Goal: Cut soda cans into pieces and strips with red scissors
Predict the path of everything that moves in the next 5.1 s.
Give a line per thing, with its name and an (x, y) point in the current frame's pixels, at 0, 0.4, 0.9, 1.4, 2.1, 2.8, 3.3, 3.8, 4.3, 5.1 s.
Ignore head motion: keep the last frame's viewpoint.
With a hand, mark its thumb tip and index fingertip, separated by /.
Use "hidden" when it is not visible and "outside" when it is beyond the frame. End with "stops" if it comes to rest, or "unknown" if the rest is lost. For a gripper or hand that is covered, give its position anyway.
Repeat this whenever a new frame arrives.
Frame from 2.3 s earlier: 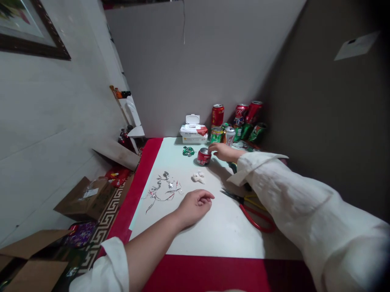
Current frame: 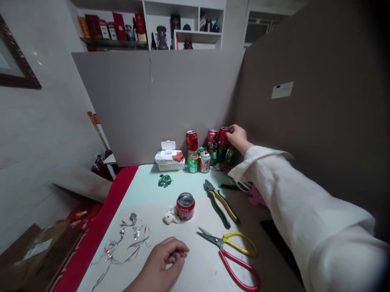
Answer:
dented red cola can: (212, 140) (210, 138) (211, 140) (200, 169) (174, 237) (179, 252) (185, 266) (147, 231) (127, 220) (131, 221)
crumpled white wipe: (171, 217) (171, 217) (171, 217) (171, 217) (171, 217) (171, 217) (171, 217) (164, 217) (155, 217) (157, 216)
left hand: (183, 259)/(189, 255) (182, 263)/(188, 256) (181, 264)/(188, 257) (182, 273)/(189, 253) (184, 263)/(175, 239) (189, 291)/(180, 245) outside/(184, 256) (159, 263)/(156, 229) (132, 245)/(142, 217) (138, 246)/(147, 221)
right hand: (226, 134)/(227, 130) (208, 141)/(211, 132) (208, 141)/(213, 133) (206, 166)/(195, 162) (183, 216)/(187, 194) (212, 181)/(213, 186) (166, 216)/(169, 219) unknown

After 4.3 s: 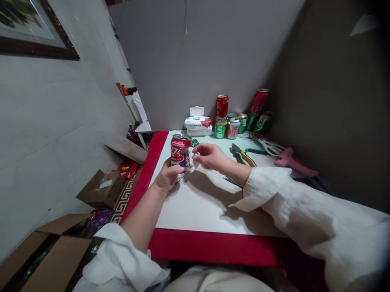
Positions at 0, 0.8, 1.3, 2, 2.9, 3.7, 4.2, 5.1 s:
dented red cola can: (180, 152) (180, 157) (178, 154) (190, 159) (194, 161) (181, 154) (182, 156) (188, 160)
left hand: (185, 167)/(187, 155) (186, 172)/(189, 161) (189, 171)/(189, 156) (198, 180)/(195, 166) (201, 182)/(197, 165) (195, 170)/(191, 160) (198, 173)/(194, 160) (198, 177)/(193, 168)
right hand: (191, 158)/(194, 154) (197, 164)/(191, 153) (194, 161)/(198, 162) (186, 175)/(186, 152) (186, 174)/(190, 155) (195, 155)/(195, 152) (193, 160)/(193, 161) (197, 162)/(196, 161)

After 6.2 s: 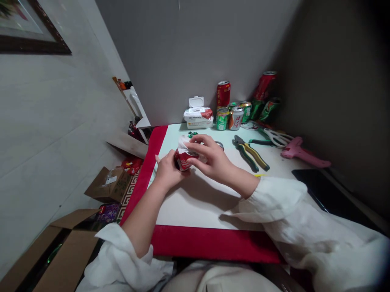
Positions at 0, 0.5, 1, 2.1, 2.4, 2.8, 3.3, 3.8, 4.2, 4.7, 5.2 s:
crumpled white wipe: (184, 145) (186, 152) (181, 158) (187, 155) (185, 149) (194, 156) (197, 157) (178, 158) (185, 155) (190, 151) (189, 159)
right hand: (189, 159)/(184, 148) (187, 167)/(185, 156) (187, 167)/(183, 165) (194, 154)/(188, 156) (197, 156)/(183, 154) (199, 158)/(194, 159) (198, 149)/(194, 150) (187, 167)/(179, 166) (195, 160)/(190, 162) (195, 153)/(189, 157) (196, 154)/(193, 159)

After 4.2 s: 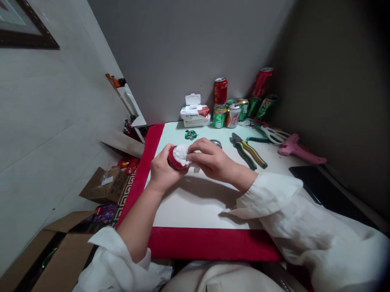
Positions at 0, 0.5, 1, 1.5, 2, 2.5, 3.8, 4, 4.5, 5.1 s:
dented red cola can: (177, 159) (182, 159) (176, 156) (180, 162) (182, 161) (181, 158) (175, 153) (183, 148) (172, 157) (166, 158)
crumpled white wipe: (182, 155) (187, 151) (186, 159) (185, 158) (188, 157) (194, 155) (191, 147) (196, 138) (178, 179) (180, 149)
left hand: (187, 166)/(178, 151) (188, 167)/(182, 151) (184, 161)/(175, 144) (184, 164)/(180, 146) (184, 164)/(183, 149) (188, 164)/(181, 150) (171, 148)/(178, 145) (178, 153)/(181, 143) (161, 155)/(174, 142) (165, 150)/(171, 144)
right hand: (192, 160)/(187, 162) (192, 153)/(186, 156) (193, 153)/(190, 159) (187, 162)/(186, 165) (192, 159)/(188, 164) (196, 149)/(193, 153) (182, 174)/(176, 147) (183, 166)/(186, 136) (189, 157)/(178, 150) (177, 175)/(170, 154)

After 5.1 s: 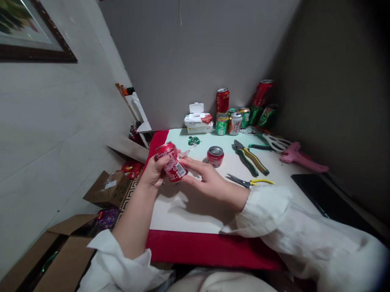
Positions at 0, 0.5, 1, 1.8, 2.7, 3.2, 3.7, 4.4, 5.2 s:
crumpled white wipe: (184, 154) (188, 151) (190, 151) (190, 152) (191, 159) (185, 158) (184, 155) (190, 151) (187, 156)
left hand: (171, 155)/(175, 150) (176, 156)/(176, 151) (179, 156)/(179, 152) (181, 153)/(179, 152) (175, 159)/(183, 151) (174, 150)/(175, 151) unknown
right hand: (181, 179)/(175, 159) (181, 188)/(175, 152) (176, 192)/(176, 157) (179, 183)/(178, 157) (187, 162)/(185, 159) (171, 198)/(173, 166) (172, 193)/(172, 165) (180, 188)/(175, 160) (175, 190)/(173, 164)

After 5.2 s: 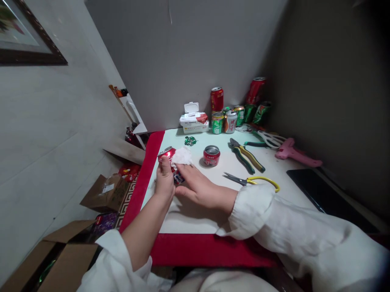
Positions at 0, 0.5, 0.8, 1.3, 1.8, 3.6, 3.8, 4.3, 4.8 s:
dented red cola can: (172, 165) (166, 162) (172, 160) (180, 157) (176, 166) hidden hidden (170, 159) (176, 161)
crumpled white wipe: (183, 157) (180, 160) (186, 152) (190, 166) (174, 189) (181, 162) (178, 162) (175, 167) (197, 163)
right hand: (172, 191)/(170, 165) (169, 195)/(168, 171) (173, 190)/(173, 159) (183, 165)/(179, 154) (188, 163)/(180, 165) (176, 176)/(175, 162) (174, 181)/(170, 165) (180, 182)/(173, 173) (191, 150)/(182, 153)

